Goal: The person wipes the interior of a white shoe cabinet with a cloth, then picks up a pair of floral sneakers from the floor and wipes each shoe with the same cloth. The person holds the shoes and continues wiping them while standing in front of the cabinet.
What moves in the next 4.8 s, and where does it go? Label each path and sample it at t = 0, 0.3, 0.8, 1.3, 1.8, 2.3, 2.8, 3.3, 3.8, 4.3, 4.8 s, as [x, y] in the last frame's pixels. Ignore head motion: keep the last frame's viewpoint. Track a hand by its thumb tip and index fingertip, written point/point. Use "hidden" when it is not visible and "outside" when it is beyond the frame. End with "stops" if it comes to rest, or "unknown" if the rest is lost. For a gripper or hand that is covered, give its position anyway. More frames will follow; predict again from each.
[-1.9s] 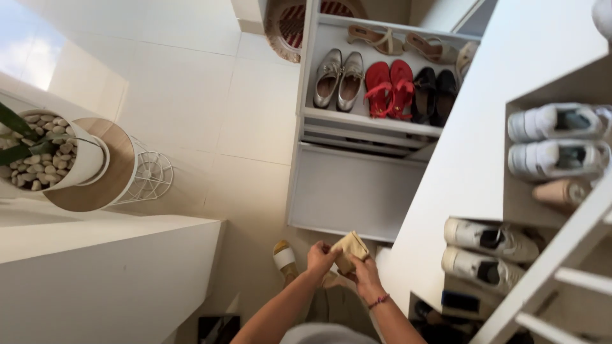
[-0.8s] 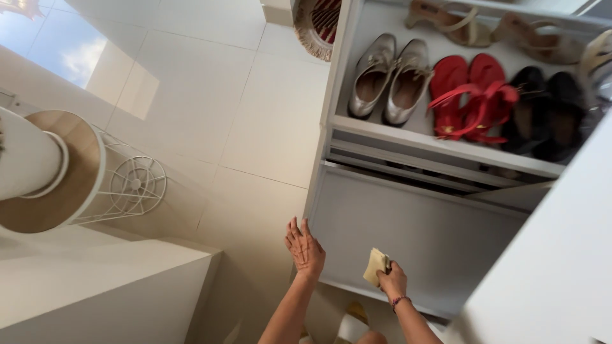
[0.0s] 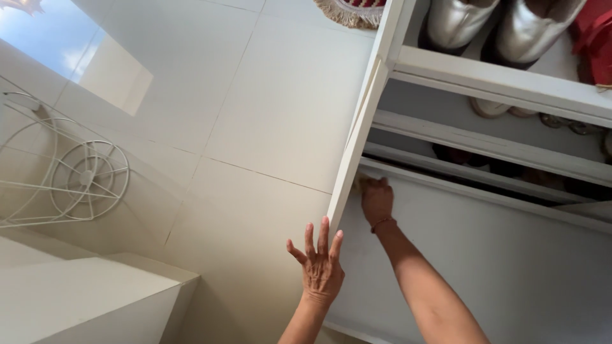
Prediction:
yellow cleaning cloth: [362, 183] [352, 232] [424, 299] [376, 243] [470, 336] [482, 327] [503, 283] [454, 254] [402, 289] [354, 230] [356, 307]
left hand: [318, 262]/[339, 231] [319, 257]/[342, 227] [323, 253]/[343, 230] [330, 248]/[336, 232] outside/[417, 313] outside [360, 339]/outside [353, 332]/[346, 343] [353, 322]/[348, 329] [327, 315]/[341, 313] [321, 309]/[342, 309]
right hand: [370, 190]/[364, 188] [355, 240]/[349, 238] [423, 332]/[431, 295] [387, 262]/[377, 242] outside/[466, 324] [492, 340]/[487, 326] [503, 293]/[500, 286] [460, 280]/[461, 258] [427, 303]/[413, 291] [351, 239]/[348, 244] [354, 311]/[368, 317]

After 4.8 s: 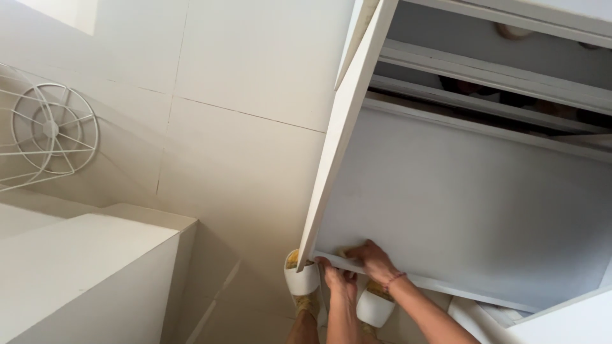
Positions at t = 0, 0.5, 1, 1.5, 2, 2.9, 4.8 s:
yellow cleaning cloth: [348, 254] [400, 149] [432, 273] [349, 205] [376, 171] [487, 153] [591, 268]
left hand: [316, 256]/[335, 254] [314, 263]/[334, 256] [319, 261]/[331, 258] [334, 251]/[318, 271] [380, 244]/[343, 228] [384, 263]/[363, 218] [458, 269]/[503, 217]
right hand: [346, 258]/[359, 263] [417, 173]/[403, 160] [439, 277]/[428, 272] [358, 220]/[344, 210] [380, 195]/[373, 176] [482, 169]/[483, 152] [558, 264]/[593, 263]

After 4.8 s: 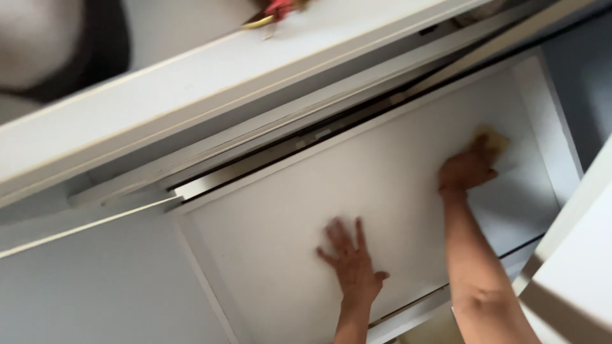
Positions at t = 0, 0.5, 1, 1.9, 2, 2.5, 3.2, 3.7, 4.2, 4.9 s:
yellow cleaning cloth: [490, 142] [505, 178] [478, 181] [478, 198] [476, 190] [389, 214] [318, 311] [301, 318] [175, 264] [294, 341]
left hand: [387, 275]/[352, 220] [382, 264]/[356, 204] [381, 258]/[355, 198] [355, 223]/[331, 204] [355, 225]/[334, 205] [347, 218]/[325, 201] [335, 249]/[310, 240] outside outside outside
right hand: [469, 162]/[487, 138] [499, 204]/[506, 184] [458, 207]/[472, 194] [464, 213]/[466, 194] [466, 207]/[464, 191] [396, 226]/[388, 212] [360, 255]/[355, 244] [307, 301]/[303, 289] [195, 283]/[173, 280] [292, 342]/[293, 341]

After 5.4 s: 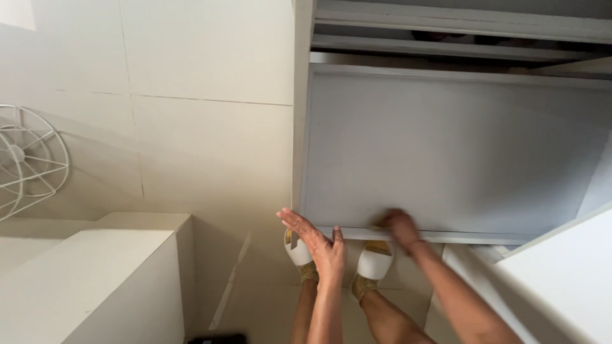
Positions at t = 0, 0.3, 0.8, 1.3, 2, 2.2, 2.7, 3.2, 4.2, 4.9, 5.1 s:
yellow cleaning cloth: [382, 223] [451, 198] [313, 219] [420, 229] [483, 235] [471, 231] [314, 229] [323, 211] [343, 168] [404, 78] [443, 83]
left hand: [335, 229]/[286, 212] [338, 228]/[289, 210] [337, 230]/[290, 209] [338, 233]/[296, 204] [337, 234]/[296, 206] [336, 235]/[295, 207] [324, 221]/[291, 204] [310, 214]/[295, 200] [317, 215]/[297, 203] [325, 209]/[287, 201] [320, 209]/[286, 201]
right hand: [382, 227]/[376, 225] [455, 214]/[455, 204] [327, 221]/[322, 212] [412, 242]/[405, 226] [468, 245]/[490, 231] [453, 239]/[474, 225] [329, 234]/[336, 216] [330, 101]/[329, 91] [350, 181]/[349, 179] [420, 88]/[422, 75] [456, 97]/[471, 84]

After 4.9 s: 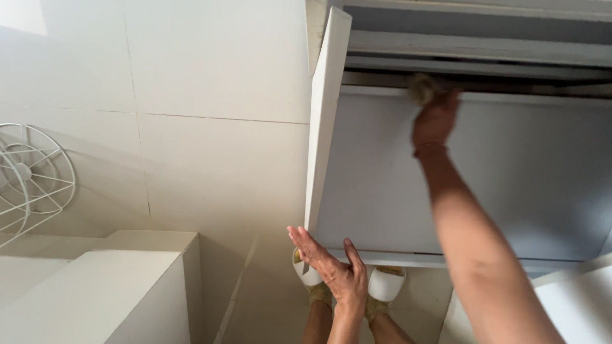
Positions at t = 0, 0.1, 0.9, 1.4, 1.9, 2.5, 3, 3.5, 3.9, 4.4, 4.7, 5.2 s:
yellow cleaning cloth: [423, 89] [463, 93] [428, 113] [406, 101] [339, 128] [388, 195] [343, 115] [335, 229] [350, 234] [481, 220] [372, 232] [479, 210]
left hand: [342, 239]/[299, 230] [336, 238]/[298, 230] [321, 246]/[300, 228] [319, 241]/[299, 223] [327, 231]/[299, 218] [329, 238]/[293, 226] [329, 233]/[296, 220] [334, 233]/[298, 217] [336, 234]/[300, 217] [338, 236]/[299, 219] [339, 236]/[300, 220] [344, 237]/[302, 222]
right hand: [440, 100]/[443, 86] [478, 109]/[495, 96] [421, 126]/[434, 95] [397, 122]/[405, 93] [337, 148]/[331, 141] [393, 204]/[390, 209] [332, 118]/[338, 131] [339, 238]/[339, 238] [353, 239]/[343, 237] [482, 221]/[484, 212] [377, 237]/[366, 228] [488, 220]/[485, 209]

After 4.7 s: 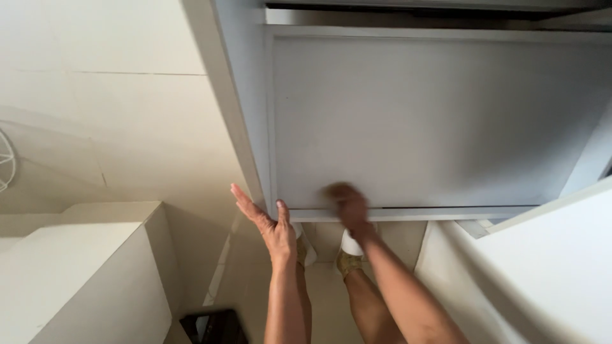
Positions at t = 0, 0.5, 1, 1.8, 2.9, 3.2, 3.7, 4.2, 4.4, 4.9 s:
yellow cleaning cloth: [336, 193] [446, 161] [469, 105] [470, 178] outside outside [157, 35] [237, 226] [266, 247] outside
left hand: [281, 201]/[234, 187] [283, 201]/[232, 189] [264, 209]/[232, 201] [261, 206]/[227, 200] [236, 255]/[200, 242] [232, 249]/[199, 235] [221, 254]/[199, 234] [238, 260]/[210, 241] [237, 280]/[209, 259] outside
right hand: [341, 197]/[329, 190] [455, 170]/[453, 159] [464, 125]/[463, 102] [467, 178]/[463, 174] outside [126, 47]/[101, 37] [189, 70]/[149, 28] [237, 219]/[235, 226] [280, 250]/[266, 243] outside

